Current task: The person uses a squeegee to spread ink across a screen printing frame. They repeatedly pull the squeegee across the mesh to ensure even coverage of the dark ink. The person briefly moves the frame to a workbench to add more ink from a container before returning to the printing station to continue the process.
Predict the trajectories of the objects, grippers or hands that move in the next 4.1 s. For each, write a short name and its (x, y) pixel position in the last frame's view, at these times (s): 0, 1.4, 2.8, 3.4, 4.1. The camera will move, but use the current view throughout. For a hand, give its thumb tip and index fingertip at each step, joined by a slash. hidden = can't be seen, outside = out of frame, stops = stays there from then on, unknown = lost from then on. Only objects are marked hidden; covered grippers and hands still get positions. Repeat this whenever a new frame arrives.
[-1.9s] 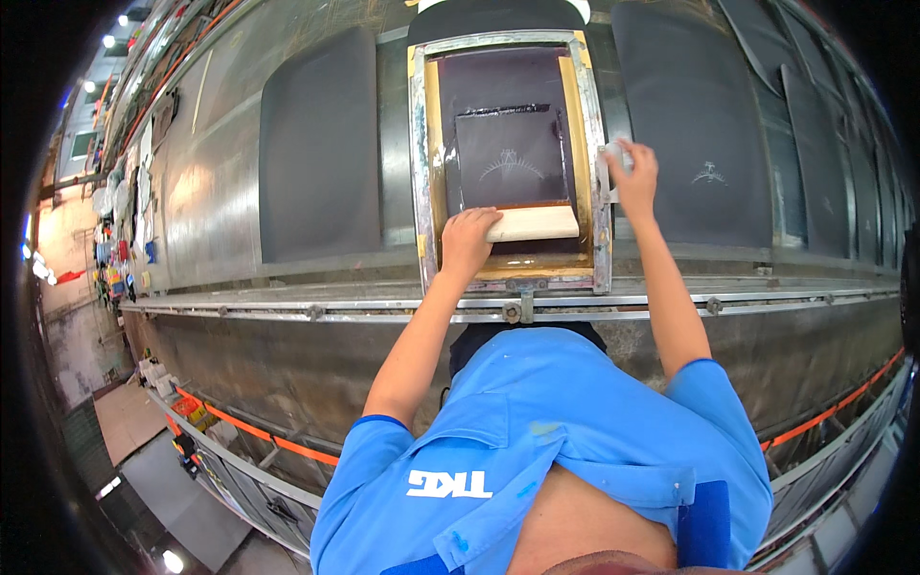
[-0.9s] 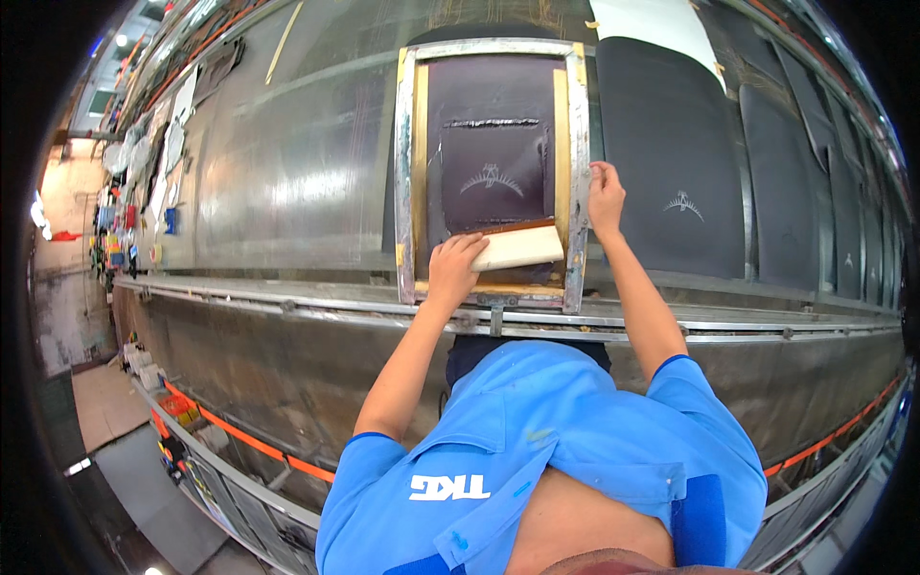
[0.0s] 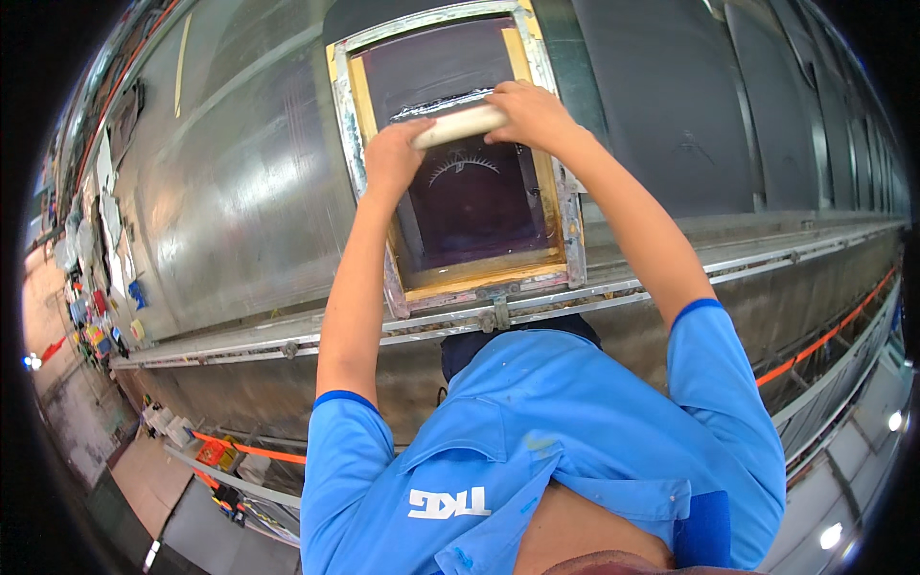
screen printing frame with purple mesh: (460, 161) (460, 161) (227, 253) (141, 393) (201, 439)
wooden squeegee with orange blade: (459, 125) (459, 154) (199, 328) (174, 445) (215, 486)
left hand: (417, 150)/(432, 125) (413, 186)/(426, 157) (200, 361)/(210, 326) (178, 462)/(183, 448) (214, 495)/(223, 489)
right hand: (495, 137)/(491, 101) (547, 160)/(562, 135) (377, 212)/(388, 167) (133, 379)/(134, 375) (168, 443)/(171, 444)

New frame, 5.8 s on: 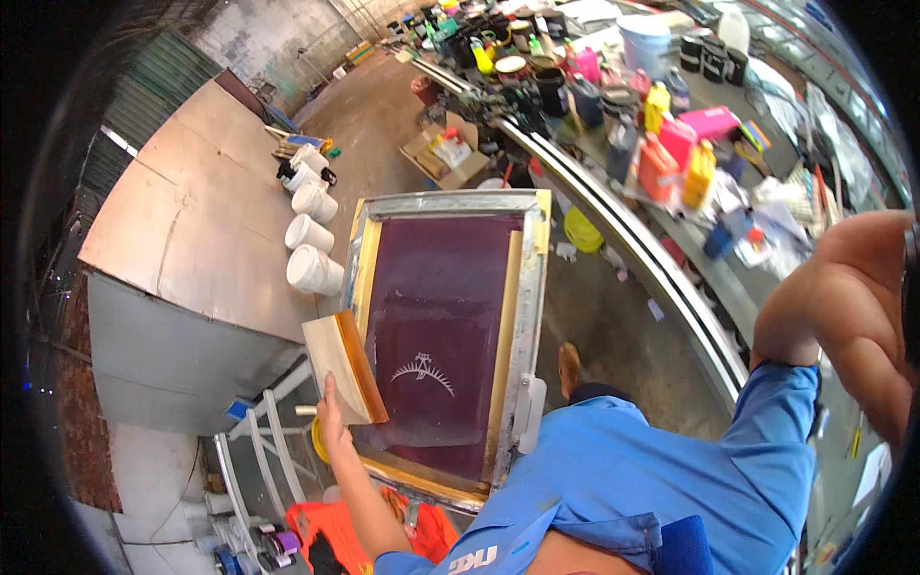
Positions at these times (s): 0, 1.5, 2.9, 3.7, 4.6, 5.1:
screen printing frame with purple mesh: (438, 342) (314, 174) (310, 113) (362, 42) (438, 3) (464, 8)
wooden squeegee with orange blade: (345, 368) (273, 189) (284, 117) hidden (435, 1) (464, 3)
left hand: (325, 377)/(334, 379) (260, 187)/(267, 200) (278, 114)/(278, 122) (348, 40)/(350, 45) outside/(434, 5) outside/(463, 7)

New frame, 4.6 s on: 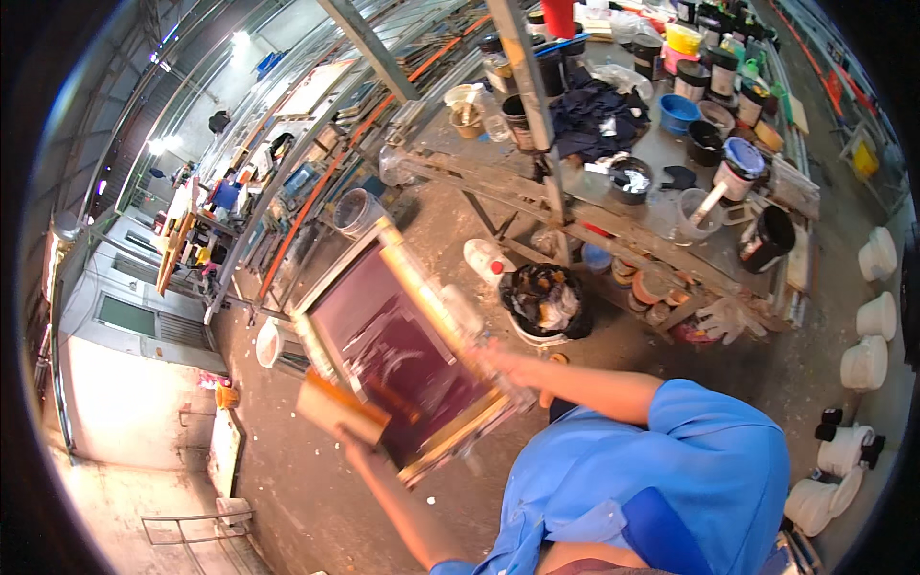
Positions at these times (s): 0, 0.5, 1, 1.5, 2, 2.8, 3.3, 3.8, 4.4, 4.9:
screen printing frame with purple mesh: (398, 349) (421, 273) (399, 254) (410, 254) (392, 243) (399, 247) stops
wooden squeegee with orange blade: (342, 408) (370, 314) (359, 286) (371, 282) (363, 293) (369, 262) (411, 227) (408, 276) (410, 322) (398, 249)
clear plastic bottle with white cap: (494, 118) (494, 118) (494, 118) (494, 118) (512, 119) (509, 294) (544, 338) (545, 307) (509, 289) (531, 285)
left hand: (332, 428)/(352, 426) (359, 319)/(377, 331) (349, 291)/(366, 305) (360, 287)/(376, 297) (352, 301)/(360, 305) (377, 276)/(368, 271) (397, 246)/(405, 229) (394, 286)/(398, 276) (399, 338)/(405, 318) (383, 268)/(389, 249)
right hand: (463, 354)/(483, 344) (484, 283)/(486, 283) (455, 267)/(461, 267) (480, 241)/(497, 232) (512, 122)/(552, 117) (534, 319)/(557, 306) (558, 357)/(585, 347) (565, 329)/(589, 314) (535, 310)/(554, 296) (559, 304)/(580, 288)

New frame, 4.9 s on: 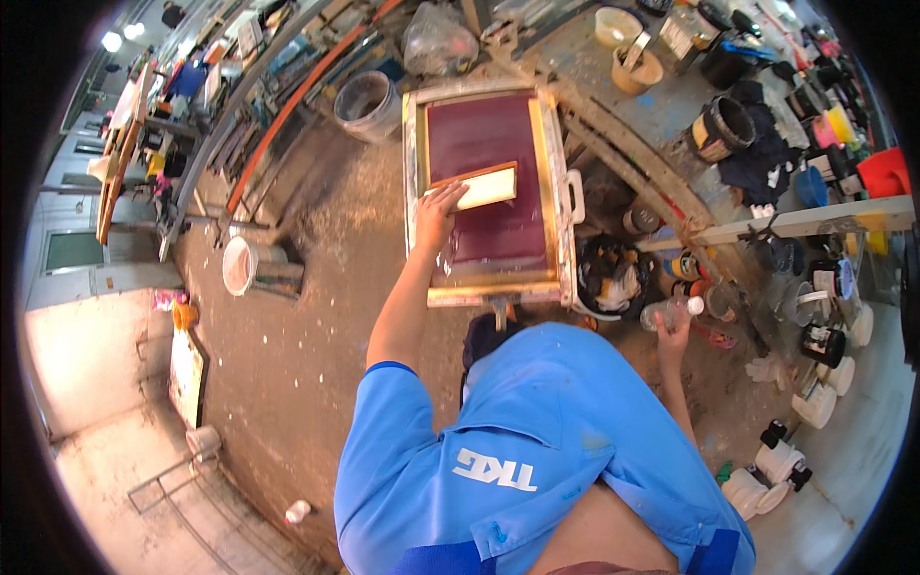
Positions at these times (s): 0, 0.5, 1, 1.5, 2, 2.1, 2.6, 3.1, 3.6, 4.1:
wooden squeegee with orange blade: (477, 188) (482, 231) (432, 231) (481, 218) (426, 233) (427, 234) (477, 226) (444, 226) (432, 224) (475, 222)
clear plastic bottle with white cap: (668, 313) (664, 340) (618, 274) (576, 268) (574, 252) (576, 252) (597, 271) (618, 288) (568, 252) (591, 255)
left hand: (450, 209)/(466, 186) (451, 245)/(468, 226) (444, 261)/(434, 249) (486, 248)/(476, 234) (436, 257)/(428, 250) (435, 257)/(426, 249) (482, 251)/(471, 238) (458, 253)/(448, 244) (441, 253)/(427, 239) (481, 247)/(471, 232)
right hand: (659, 313)/(677, 300) (653, 339)/(672, 330) (606, 296)/(619, 258) (587, 285)/(586, 246) (575, 247)/(573, 243) (578, 247)/(574, 242) (597, 283)/(608, 251) (606, 302)/(623, 267) (570, 260)/(557, 235) (596, 269)/(603, 234)

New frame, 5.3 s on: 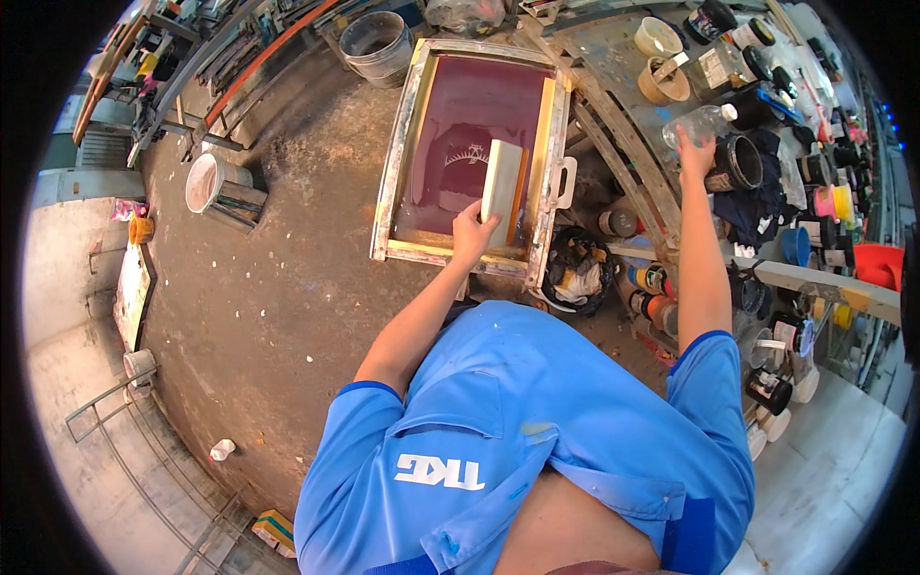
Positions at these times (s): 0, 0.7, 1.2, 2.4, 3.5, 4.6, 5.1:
screen printing frame with purple mesh: (473, 149) (480, 155) (416, 158) outside outside outside outside
wooden squeegee with orange blade: (505, 188) (406, 184) (336, 190) outside outside outside outside
left hand: (491, 216)/(483, 200) (394, 184)/(397, 195) (321, 195)/(327, 204) outside outside outside outside
right hand: (675, 125)/(706, 129) (570, 178)/(574, 166) (512, 168)/(513, 166) outside outside outside outside

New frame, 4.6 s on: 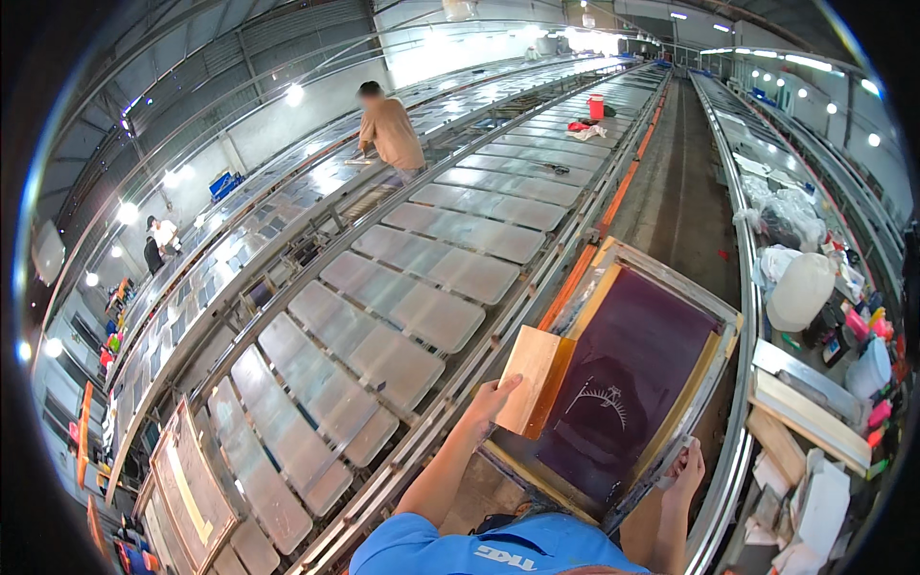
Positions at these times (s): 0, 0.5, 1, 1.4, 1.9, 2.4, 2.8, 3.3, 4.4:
screen printing frame with purple mesh: (615, 385) (664, 268) (675, 206) (684, 184) (681, 157) (689, 140) (690, 128) (688, 118) (685, 106)
wooden squeegee with orange blade: (533, 382) (603, 270) (636, 206) (648, 186) (651, 161) (665, 141) (667, 130) (669, 119) (671, 107)
left hand: (521, 374)/(514, 385) (595, 260)/(585, 279) (630, 199)/(627, 212) (642, 179)/(640, 190) (648, 156)/(647, 164) (662, 136)/(661, 143) (665, 125)/(663, 132) (666, 116)/(665, 122) (667, 104)/(666, 108)
right hand: (699, 440)/(685, 459) (727, 302)/(720, 314) (728, 228)/(724, 237) (724, 205)/(720, 210) (714, 167)/(712, 172) (716, 152)/(712, 154) (713, 136)/(710, 137) (708, 125)/(705, 126) (701, 110)/(699, 111)

